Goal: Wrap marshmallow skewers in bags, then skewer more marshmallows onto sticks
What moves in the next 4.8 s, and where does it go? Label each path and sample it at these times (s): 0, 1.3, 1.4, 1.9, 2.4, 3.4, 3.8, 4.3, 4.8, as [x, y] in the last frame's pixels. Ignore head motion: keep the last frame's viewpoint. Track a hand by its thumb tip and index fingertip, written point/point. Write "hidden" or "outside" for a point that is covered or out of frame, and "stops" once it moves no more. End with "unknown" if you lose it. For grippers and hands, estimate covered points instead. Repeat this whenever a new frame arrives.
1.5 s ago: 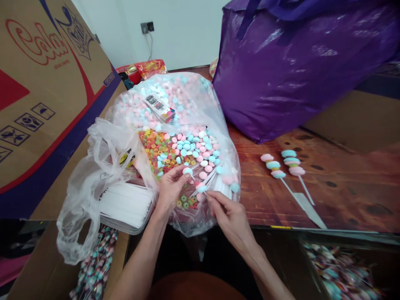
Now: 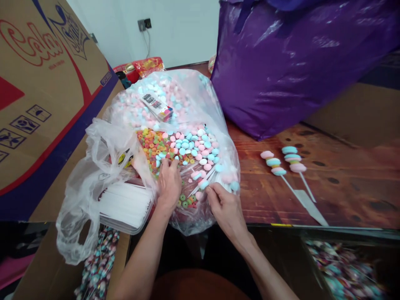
pink-topped marshmallow skewer: [203, 183] [202, 186] [201, 185] [198, 187] [199, 187] [223, 183] [222, 182] [218, 182] [206, 185]
blue and pink marshmallow: [196, 176] [195, 177] [196, 177] [192, 180] [193, 180] [218, 175] [217, 174] [213, 174] [201, 179]
pink marshmallow: hidden hidden hidden hidden hidden hidden hidden [201, 167] [192, 167]
left hand: [177, 169]/[181, 163] [191, 173]/[191, 168] [191, 174]/[192, 169] [186, 169]/[188, 167] [190, 173]/[181, 170] [202, 168]/[204, 166] [207, 161]/[212, 159] [205, 169]/[202, 165] [196, 171]/[193, 161]
right hand: [209, 189]/[208, 199] [207, 191]/[208, 203] [207, 190]/[205, 201] [203, 193]/[201, 202] [205, 193]/[202, 201] [226, 191]/[225, 204] [226, 191]/[224, 204] [223, 193]/[220, 200] [213, 194]/[211, 201]

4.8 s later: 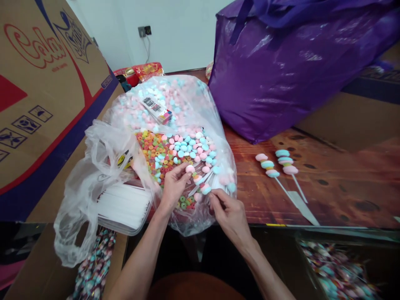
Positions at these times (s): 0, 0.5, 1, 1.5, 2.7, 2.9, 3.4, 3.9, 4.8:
pink-topped marshmallow skewer: [203, 186] [202, 185] [203, 185] [203, 185] [203, 185] [216, 181] [276, 163] stops
pink-topped marshmallow skewer: [269, 167] [269, 167] [269, 167] [269, 167] [269, 167] [269, 167] [290, 163] stops
blue-topped marshmallow skewer: [288, 164] [288, 164] [288, 164] [288, 164] [288, 164] [288, 164] [300, 159] [310, 158] [310, 158]
pink marshmallow: [190, 169] [189, 169] [190, 171] [195, 173] [200, 176] [205, 172] [270, 155] stops
left hand: [193, 172]/[191, 163] [191, 169]/[190, 164] [191, 172]/[191, 166] [191, 176]/[197, 168] [199, 178]/[201, 170] [197, 177]/[197, 165] [191, 175]/[197, 170] [193, 159]/[199, 156] [197, 162]/[200, 164]
right hand: [210, 195]/[208, 202] [209, 194]/[207, 201] [209, 194]/[207, 201] [210, 193]/[207, 202] [211, 197]/[204, 205] [229, 193]/[222, 194] [287, 173]/[282, 174] [219, 192]/[218, 182] [220, 211]/[218, 204]

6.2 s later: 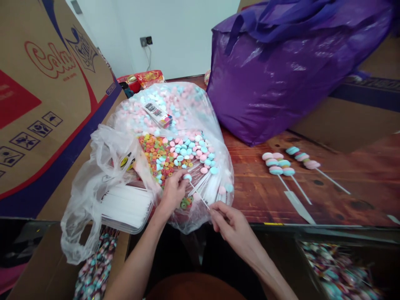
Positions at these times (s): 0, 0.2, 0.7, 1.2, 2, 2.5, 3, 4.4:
white skewer stick: [202, 199] [203, 199] [201, 204] [206, 188] [205, 191] [202, 191] [200, 192] [199, 195]
blue marshmallow: [188, 178] [191, 180] [187, 182] [202, 184] [203, 187] [200, 188] [197, 189] [196, 192]
orange candy ring: hidden hidden hidden hidden [192, 169] [192, 174] [191, 175] [192, 184]
left hand: [186, 180]/[190, 173] [192, 181]/[192, 177] [187, 183]/[190, 176] [191, 175]/[199, 167] [193, 168]/[194, 166] [192, 175]/[193, 170] [190, 177]/[192, 173] [190, 182]/[193, 179]
right hand: [210, 209]/[209, 219] [205, 205]/[204, 213] [197, 198]/[198, 209] [203, 189]/[203, 197] [205, 193]/[203, 202] [202, 196]/[199, 201] [201, 197]/[197, 202] [200, 198]/[197, 206]

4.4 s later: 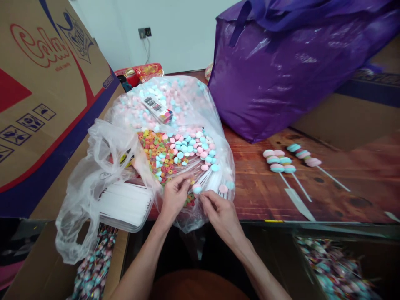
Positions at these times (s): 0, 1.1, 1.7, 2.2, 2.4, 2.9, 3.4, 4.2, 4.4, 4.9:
white skewer stick: [199, 193] [240, 186] [213, 187] [206, 178] [205, 178] [197, 186] [200, 182] [193, 193] stops
blue marshmallow: [197, 189] [240, 185] [212, 186] [205, 176] [204, 175] [195, 183] [199, 179] [192, 192] [192, 193] [189, 190]
orange candy ring: [193, 182] [239, 178] [211, 180] [203, 169] [202, 169] [191, 177] [195, 173] [187, 186] stops
pink marshmallow: hidden hidden hidden [200, 185] [191, 190] [192, 194] [194, 188] [178, 174] [178, 174] [182, 177]
left hand: [191, 179]/[194, 176] [230, 189]/[234, 193] [197, 193]/[202, 194] [197, 186]/[201, 183] [197, 190]/[201, 184] [192, 188]/[189, 177] [198, 190]/[195, 180] [179, 174]/[177, 168] [180, 175]/[178, 169] [181, 178]/[183, 173]
right hand: [201, 196]/[198, 204] [241, 190]/[238, 198] [216, 195]/[212, 198] [207, 184]/[205, 183] [200, 184]/[202, 185] [194, 194]/[194, 194] [198, 189]/[197, 190] [199, 201]/[193, 203] [198, 202]/[193, 203] [194, 196]/[193, 206]

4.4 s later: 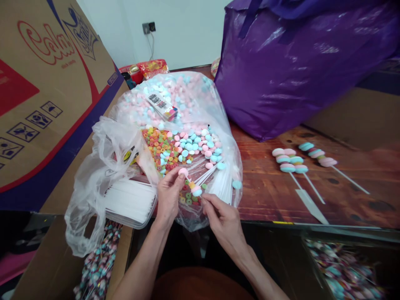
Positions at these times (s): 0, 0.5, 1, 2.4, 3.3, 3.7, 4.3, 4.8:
white skewer stick: [198, 192] [196, 192] [200, 184] [200, 192] [198, 193] [198, 192] [203, 188] [208, 189]
blue marshmallow: [197, 192] [194, 189] [199, 183] [202, 193] [199, 194] [198, 192] [204, 189] [209, 190]
orange candy ring: [192, 185] [190, 183] [197, 180] [197, 188] [195, 189] [195, 188] [201, 185] [206, 185]
pink marshmallow: [183, 172] [187, 175] [195, 176] [193, 183] [191, 184] [191, 182] [199, 181] [203, 179]
green candy ring: hidden hidden hidden [185, 171] [183, 174] [184, 175] [194, 175] [199, 173]
left hand: [185, 174]/[183, 167] [186, 176]/[188, 171] [191, 176]/[194, 172] [187, 172]/[184, 169] [185, 174]/[181, 174] [188, 175]/[182, 173] [194, 171]/[189, 170] [189, 164]/[196, 158]
right hand: [203, 201]/[198, 202] [199, 195]/[198, 205] [201, 185]/[202, 197] [206, 198]/[203, 206] [204, 199]/[201, 205] [203, 198]/[201, 206] [209, 194]/[206, 202] [213, 196]/[209, 202]

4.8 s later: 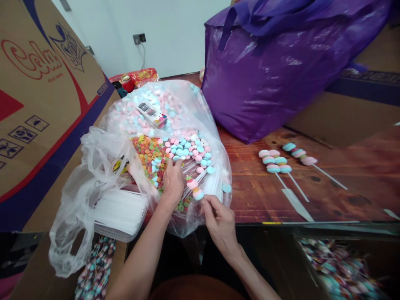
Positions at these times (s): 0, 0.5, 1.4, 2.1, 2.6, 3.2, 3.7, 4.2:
white skewer stick: [198, 194] [206, 194] [210, 194] [192, 196] [189, 196] [190, 195] [188, 193] [184, 192]
blue marshmallow: [199, 195] [206, 195] [211, 197] [194, 198] [191, 197] [191, 196] [188, 194] [184, 192]
orange candy ring: [196, 190] [204, 189] [209, 190] [190, 193] [187, 193] [188, 192] [186, 190] [182, 189]
pink marshmallow: [193, 184] [201, 183] [207, 182] [186, 187] [182, 188] [185, 187] [184, 187] [181, 185]
green candy ring: [189, 178] [199, 175] [206, 175] [181, 182] [178, 183] hidden hidden hidden
pale pink marshmallow: hidden hidden hidden [173, 176] [174, 178] [179, 179] [181, 180] [176, 178]
left hand: [180, 170]/[187, 163] [202, 170]/[207, 170] [215, 176]/[221, 172] [176, 178]/[173, 171] [173, 179]/[173, 172] [177, 182]/[178, 176] [179, 183]/[182, 177] [176, 181]/[176, 172]
right hand: [203, 201]/[200, 207] [210, 201]/[206, 207] [213, 202]/[209, 206] [199, 204]/[194, 205] [197, 203]/[192, 206] [196, 201]/[192, 206] [193, 197]/[190, 204] [189, 198]/[183, 201]

